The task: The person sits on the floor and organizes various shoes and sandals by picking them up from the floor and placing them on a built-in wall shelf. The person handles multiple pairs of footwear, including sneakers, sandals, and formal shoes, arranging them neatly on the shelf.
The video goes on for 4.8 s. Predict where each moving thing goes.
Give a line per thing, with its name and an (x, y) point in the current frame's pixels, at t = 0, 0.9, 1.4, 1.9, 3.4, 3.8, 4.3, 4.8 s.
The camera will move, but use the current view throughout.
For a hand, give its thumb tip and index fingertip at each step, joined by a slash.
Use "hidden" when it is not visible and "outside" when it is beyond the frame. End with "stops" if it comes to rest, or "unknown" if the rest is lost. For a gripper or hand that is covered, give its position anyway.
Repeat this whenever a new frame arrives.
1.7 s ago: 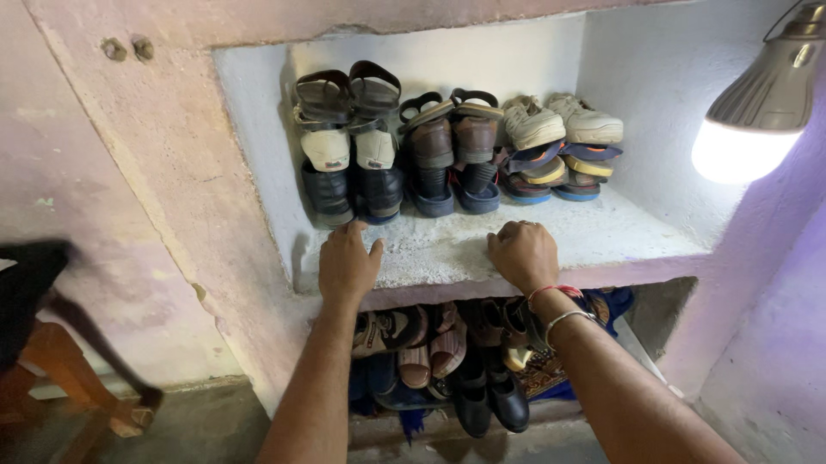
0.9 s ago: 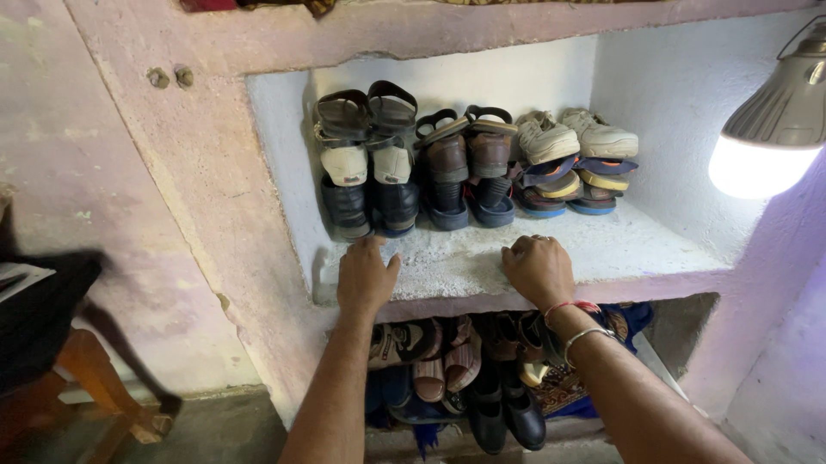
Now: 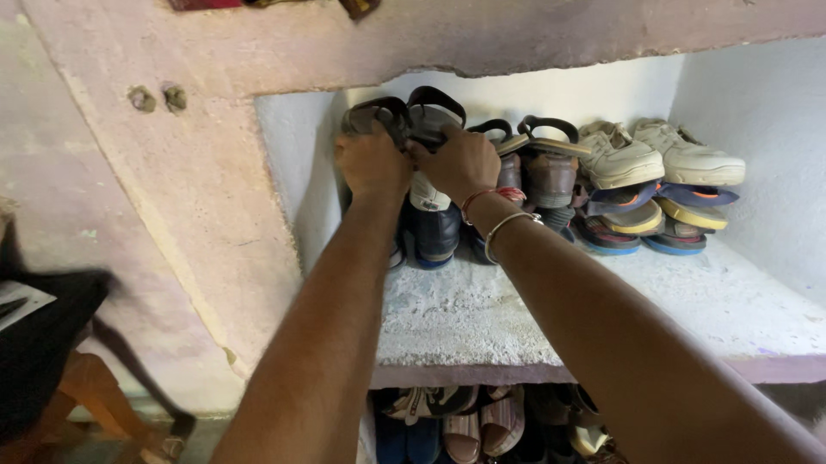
dark brown flip-flop: (374, 124) (649, 114) (648, 132) (651, 134) (650, 135) (650, 135) hidden hidden
dark brown flip-flop: (435, 119) (747, 120) (721, 127) (735, 135) (729, 137) (729, 137) hidden hidden
left hand: (413, 153)/(375, 143) (692, 152)/(631, 129) (695, 154)/(638, 159) (668, 172)/(646, 139) (636, 250)/(619, 203) (581, 306)/(558, 296) (599, 382)/(578, 348) (503, 338)/(478, 319)
right hand: (411, 148)/(440, 134) (715, 159)/(743, 137) (706, 155)/(748, 133) (717, 180)/(793, 137) (713, 234)/(753, 207) (661, 274)/(669, 273) (670, 341)/(666, 336) (670, 374)/(668, 352)

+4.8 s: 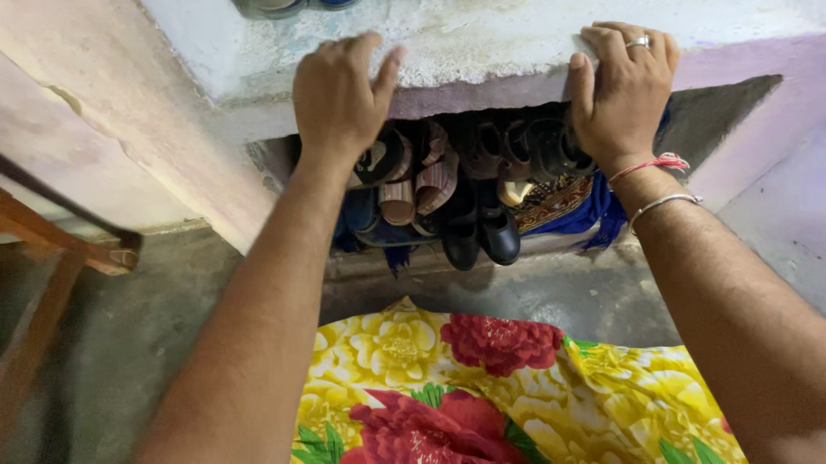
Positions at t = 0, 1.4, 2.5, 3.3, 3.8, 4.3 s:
red, white and black sneaker: hidden hidden (304, 179) (352, 254) (415, 339) (436, 316)
red, white and black sneaker: (385, 155) (385, 155) hidden (393, 288) (450, 358) (466, 331)
left hand: (402, 51)/(375, 40) (329, 127)/(293, 78) (319, 210)/(318, 207) (365, 277)/(360, 273) (431, 352)/(432, 321) (429, 362)/(427, 338)
right hand: (586, 61)/(588, 42) (587, 77)/(595, 59) (301, 167)/(305, 147) (410, 267)/(381, 261) (454, 346)/(441, 331) (448, 368)/(461, 356)

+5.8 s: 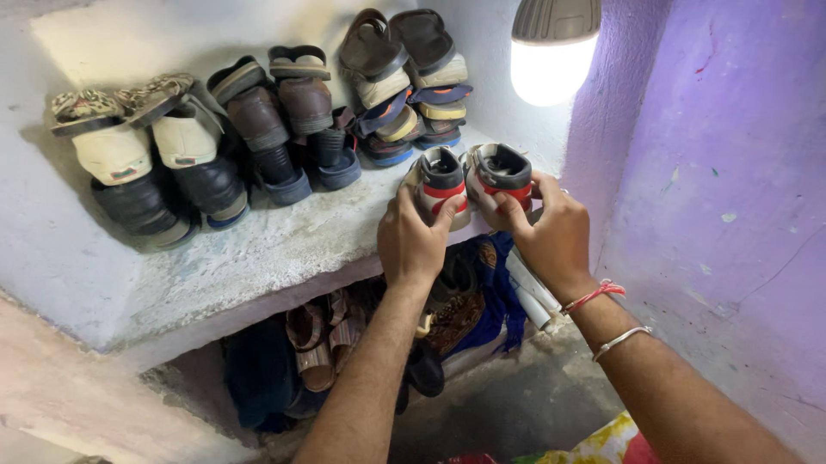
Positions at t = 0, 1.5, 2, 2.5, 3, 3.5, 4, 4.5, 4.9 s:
red, white and black sneaker: (438, 184) (456, 170) stops
red, white and black sneaker: (499, 179) (496, 156) stops
small black school shoe: (425, 280) (425, 280) (425, 280) (429, 286) (429, 349) outside outside outside outside
small black school shoe: (450, 268) (450, 268) (450, 268) (457, 267) (463, 396) (401, 461) outside outside (402, 460)
left hand: (463, 199)/(410, 179) (434, 236)/(391, 202) (410, 248)/(363, 212) (411, 246)/(363, 212) (401, 383)/(380, 340) outside outside outside outside
right hand: (500, 196)/(527, 172) (498, 234)/(520, 190) (431, 312)/(437, 282) (442, 311)/(444, 294) (447, 402)/(448, 376) outside outside outside outside

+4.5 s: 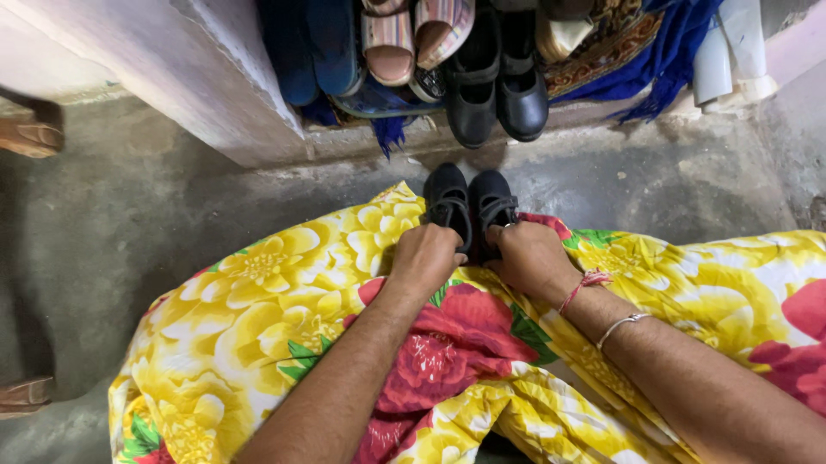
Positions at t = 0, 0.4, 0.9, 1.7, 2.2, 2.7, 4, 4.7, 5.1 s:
small black school shoe: (447, 206) (469, 197) hidden outside outside outside outside stops
small black school shoe: (492, 208) (515, 195) outside outside outside outside stops
left hand: (466, 261)/(454, 251) (494, 251)/(481, 242) (771, 122)/(750, 55) outside outside outside unknown
right hand: (489, 266)/(495, 247) (517, 239)/(521, 226) outside unknown

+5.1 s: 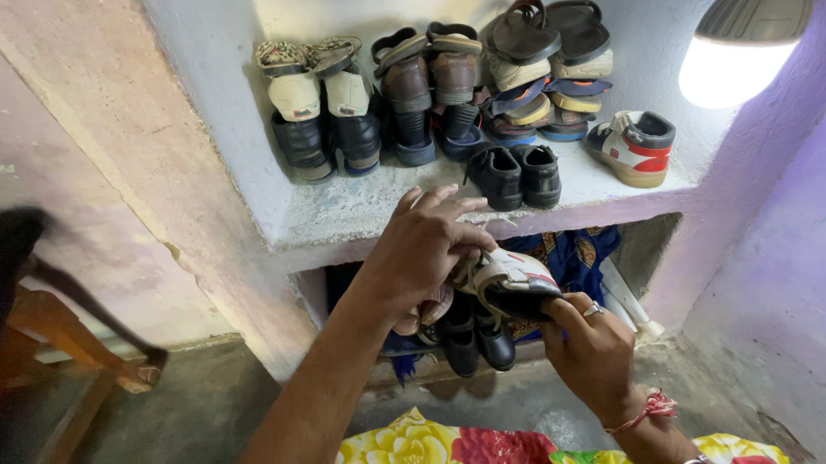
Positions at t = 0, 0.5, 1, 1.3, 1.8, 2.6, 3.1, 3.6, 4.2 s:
red, white and black sneaker: (507, 280) (511, 268) (452, 177) (405, 145) (382, 160) (408, 151) (472, 130) (608, 128) (594, 160)
red, white and black sneaker: (632, 148) (632, 148) (632, 148) (632, 148) (632, 148) (632, 148) (632, 148) (646, 142) (655, 138)
left hand: (477, 248)/(490, 236) (493, 237)/(493, 229) (435, 157)/(439, 145) (390, 141)/(394, 131) (380, 139)/(382, 137) (410, 157)/(408, 157) (454, 124)/(435, 95) (617, 185)/(589, 100) (608, 170)/(593, 136)
right hand: (539, 317)/(546, 306) (534, 310)/(553, 299) (482, 230)/(494, 220) (418, 203)/(434, 194) (412, 170)/(430, 175) (426, 193)/(434, 163) (513, 147)/(524, 139) (651, 128)/(653, 128) (636, 159)/(693, 117)

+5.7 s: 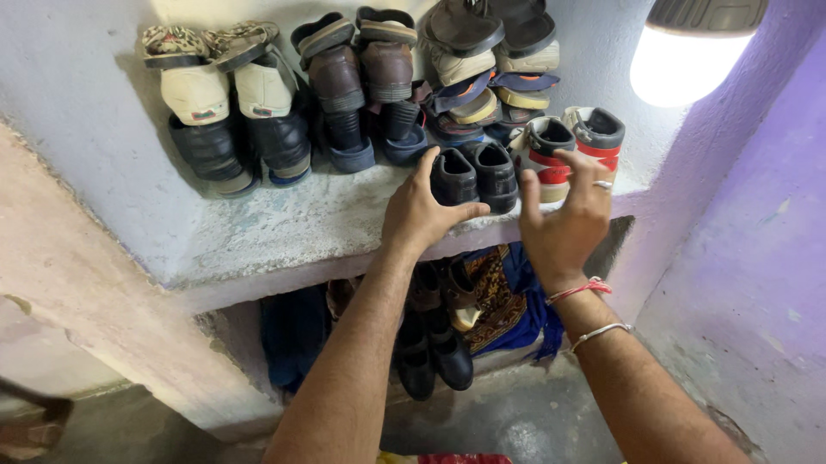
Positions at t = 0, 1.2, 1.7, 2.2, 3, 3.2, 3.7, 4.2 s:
brown strapped sandal: (425, 286) (425, 286) (425, 286) (425, 286) (420, 288) (416, 294) (435, 312) (451, 323)
brown strapped sandal: (458, 285) (458, 285) (458, 285) (445, 289) (452, 286) (452, 294) (481, 330) (518, 338)
left hand: (489, 213)/(434, 147) (477, 226)/(419, 168) (375, 363)/(362, 318) (421, 311)/(409, 274) (423, 306)/(421, 299) (419, 311)/(415, 305) (438, 345)/(439, 332) (460, 362)/(458, 337)
right hand: (526, 174)/(561, 149) (487, 207)/(504, 165) (454, 309)/(460, 274) (440, 307)/(447, 286) (446, 301)/(453, 296) (449, 307)/(459, 298) (491, 338)/(498, 321) (530, 341)/(533, 326)

